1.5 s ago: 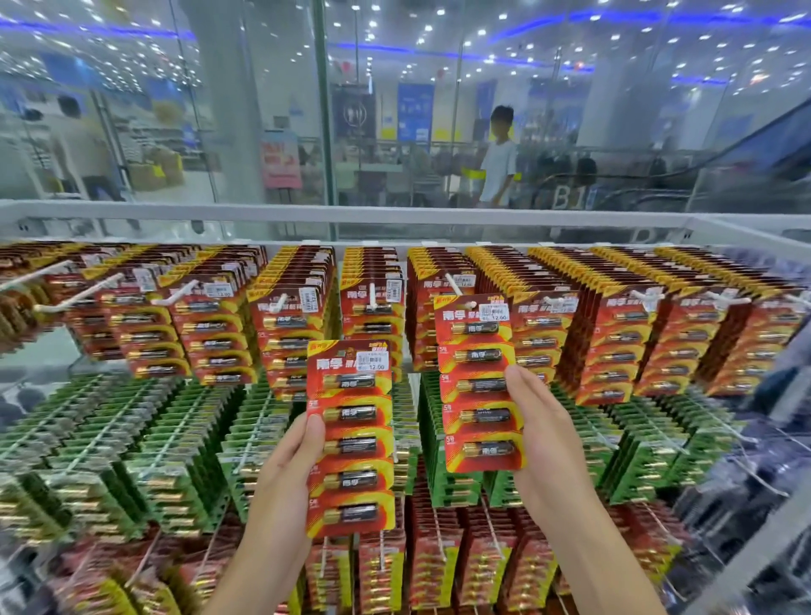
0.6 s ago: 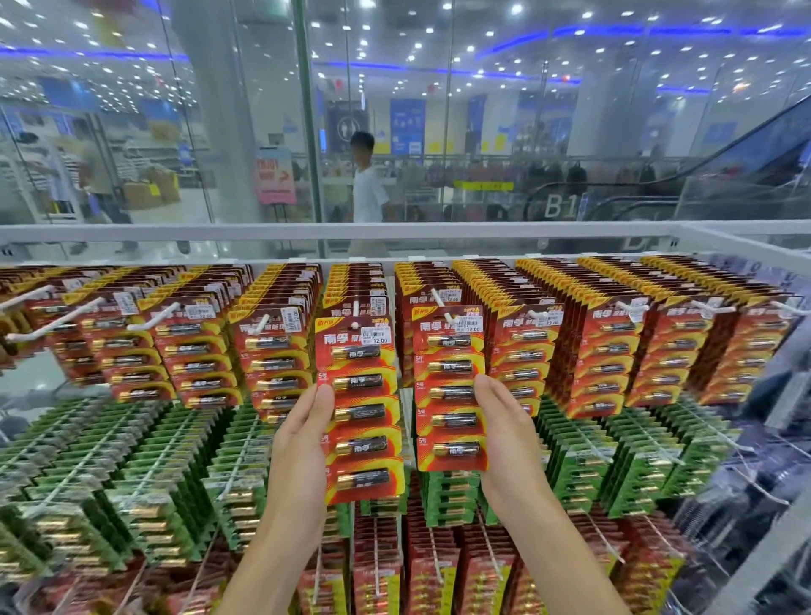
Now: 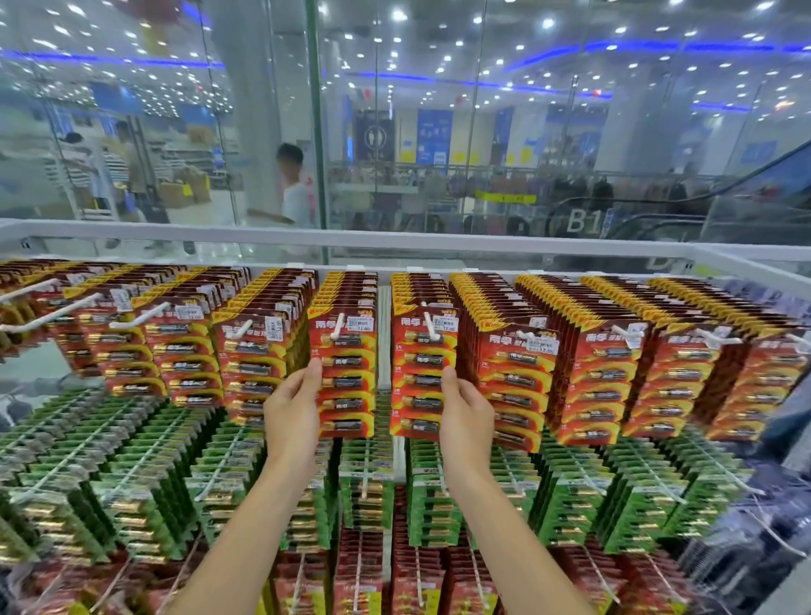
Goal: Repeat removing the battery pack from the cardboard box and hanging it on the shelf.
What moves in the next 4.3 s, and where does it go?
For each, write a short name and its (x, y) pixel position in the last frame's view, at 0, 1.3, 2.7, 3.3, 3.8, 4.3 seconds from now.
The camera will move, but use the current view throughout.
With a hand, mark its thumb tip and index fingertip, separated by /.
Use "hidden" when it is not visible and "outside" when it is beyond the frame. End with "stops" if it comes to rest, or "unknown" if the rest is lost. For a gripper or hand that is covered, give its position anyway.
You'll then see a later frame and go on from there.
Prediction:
left hand: (317, 359)/(334, 367) outside outside outside outside outside
right hand: (449, 365)/(428, 381) outside outside outside outside outside

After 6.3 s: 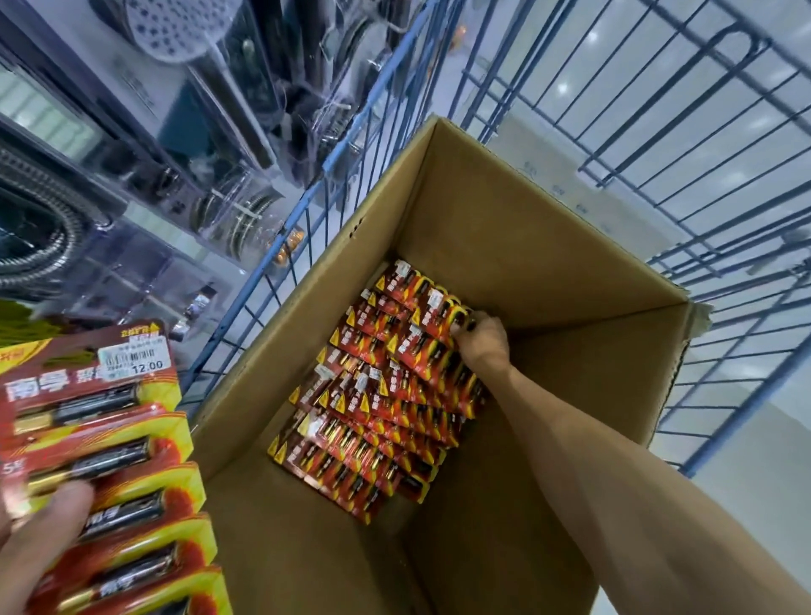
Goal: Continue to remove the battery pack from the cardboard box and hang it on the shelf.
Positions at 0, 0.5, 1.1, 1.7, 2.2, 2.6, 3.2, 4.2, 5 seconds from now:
red and yellow battery pack: (446, 332) (407, 360) (471, 472) hidden hidden hidden hidden hidden hidden
right hand: (448, 324)/(466, 321) (405, 369)/(441, 341) (439, 467)/(458, 424) unknown

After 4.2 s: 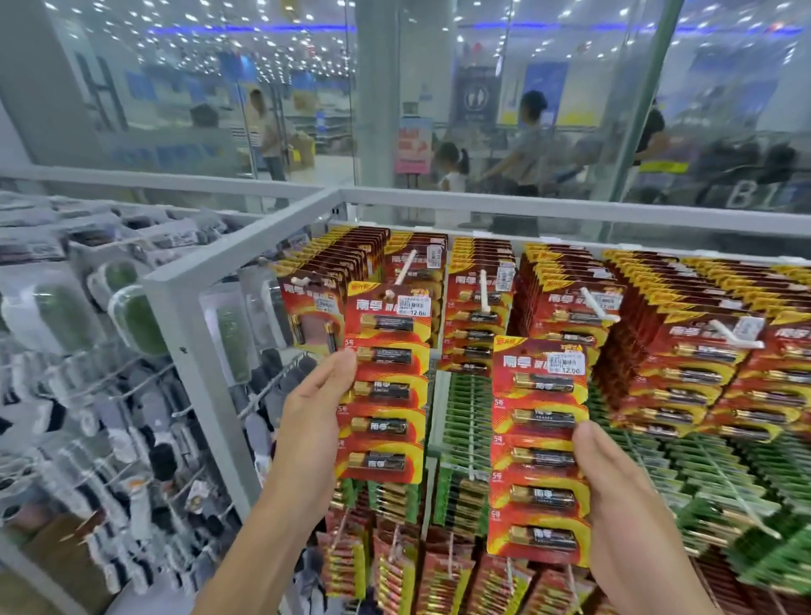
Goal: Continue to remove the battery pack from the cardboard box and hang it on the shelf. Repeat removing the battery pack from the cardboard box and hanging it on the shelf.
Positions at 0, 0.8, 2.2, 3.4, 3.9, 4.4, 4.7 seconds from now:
red and yellow battery pack: (384, 384) (414, 313) stops
red and yellow battery pack: (540, 450) (507, 416) (476, 333) stops
left hand: (351, 359)/(373, 353) (390, 295)/(402, 299) (369, 348)/(375, 339) outside outside outside outside
right hand: (576, 421)/(559, 397) (542, 377)/(512, 366) (517, 371)/(509, 364) unknown

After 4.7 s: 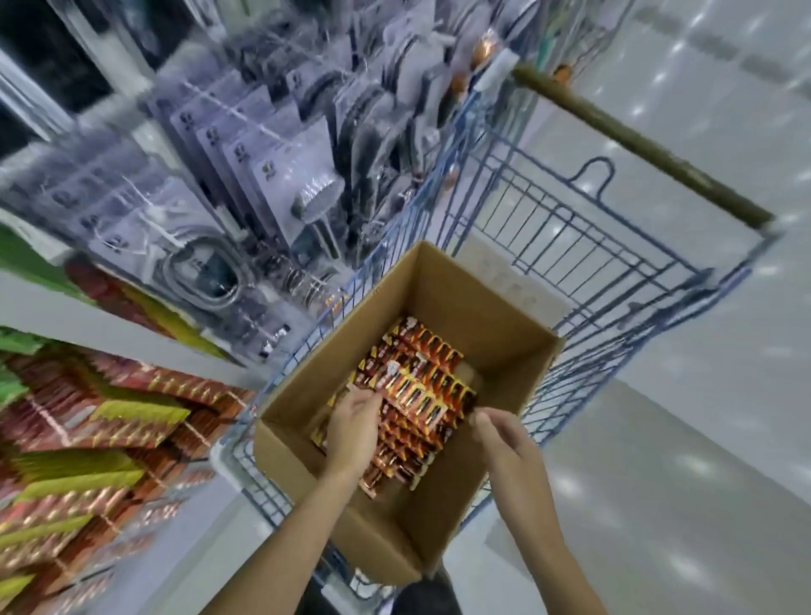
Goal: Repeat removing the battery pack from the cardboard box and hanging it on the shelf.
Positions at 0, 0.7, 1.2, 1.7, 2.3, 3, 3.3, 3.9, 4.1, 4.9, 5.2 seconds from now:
red and yellow battery pack: hidden (400, 387) (381, 395) (353, 406) (345, 416) outside hidden hidden hidden hidden hidden
red and yellow battery pack: hidden hidden hidden (434, 377) (416, 376) outside hidden hidden hidden hidden hidden
left hand: (377, 393)/(381, 393) (414, 389)/(392, 407) (382, 397)/(375, 393) (346, 403)/(344, 388) (327, 417)/(328, 397) outside unknown
right hand: (481, 410)/(471, 409) (483, 367)/(474, 368) (458, 347)/(457, 349) (432, 384)/(444, 378) (409, 364)/(413, 364) outside/(4, 608) unknown

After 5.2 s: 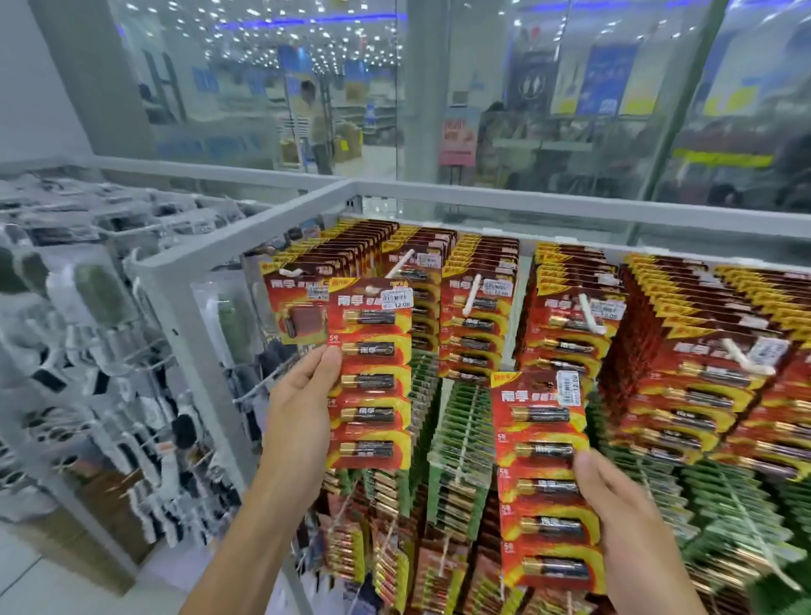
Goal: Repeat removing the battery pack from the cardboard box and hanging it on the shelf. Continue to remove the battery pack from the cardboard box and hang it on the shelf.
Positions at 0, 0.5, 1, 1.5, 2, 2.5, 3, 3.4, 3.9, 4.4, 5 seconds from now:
red and yellow battery pack: (370, 374) (412, 321) (408, 314) stops
red and yellow battery pack: (546, 481) (568, 454) (584, 435) (567, 380) (561, 354) stops
left hand: (333, 350)/(362, 349) (382, 298)/(408, 304) (381, 293)/(397, 296) (382, 296)/(395, 301) (376, 351)/(383, 337) (461, 504)/(473, 498) outside outside unknown
right hand: (575, 448)/(543, 438) (630, 408)/(579, 396) (663, 397)/(620, 379) (606, 357)/(561, 359) (598, 392)/(587, 384) (689, 598)/(671, 579) unknown

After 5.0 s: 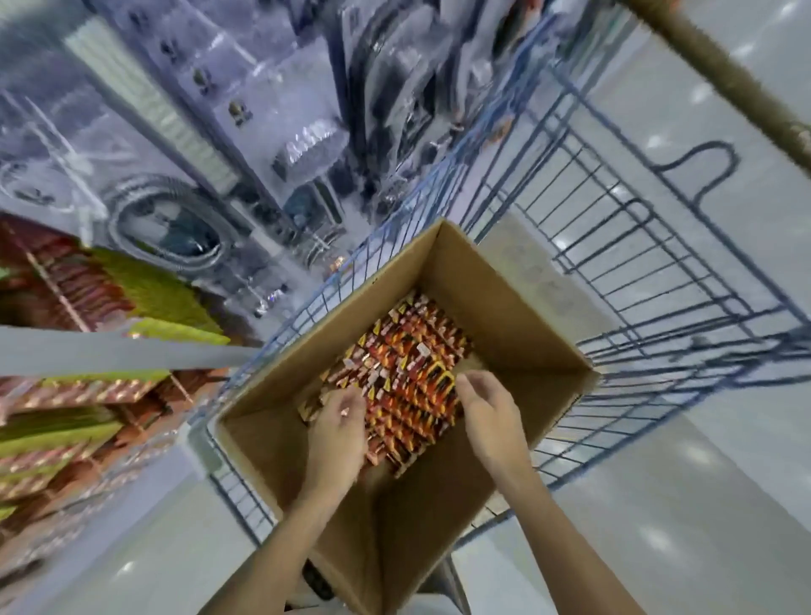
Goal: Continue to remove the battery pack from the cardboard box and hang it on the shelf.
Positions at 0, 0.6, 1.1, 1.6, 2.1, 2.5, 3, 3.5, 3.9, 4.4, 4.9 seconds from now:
red and yellow battery pack: hidden (373, 407) (370, 404) (363, 434) (306, 478) outside hidden hidden hidden hidden hidden
red and yellow battery pack: hidden (430, 373) (430, 373) (425, 376) (396, 388) outside hidden hidden hidden hidden hidden
left hand: (357, 395)/(364, 390) (405, 403)/(370, 407) (382, 408)/(363, 408) (364, 418)/(337, 403) (285, 468)/(265, 433) outside unknown
right hand: (462, 372)/(457, 370) (464, 367)/(460, 367) (446, 371)/(446, 372) (429, 386)/(449, 369) (399, 383)/(392, 369) outside/(119, 545) unknown

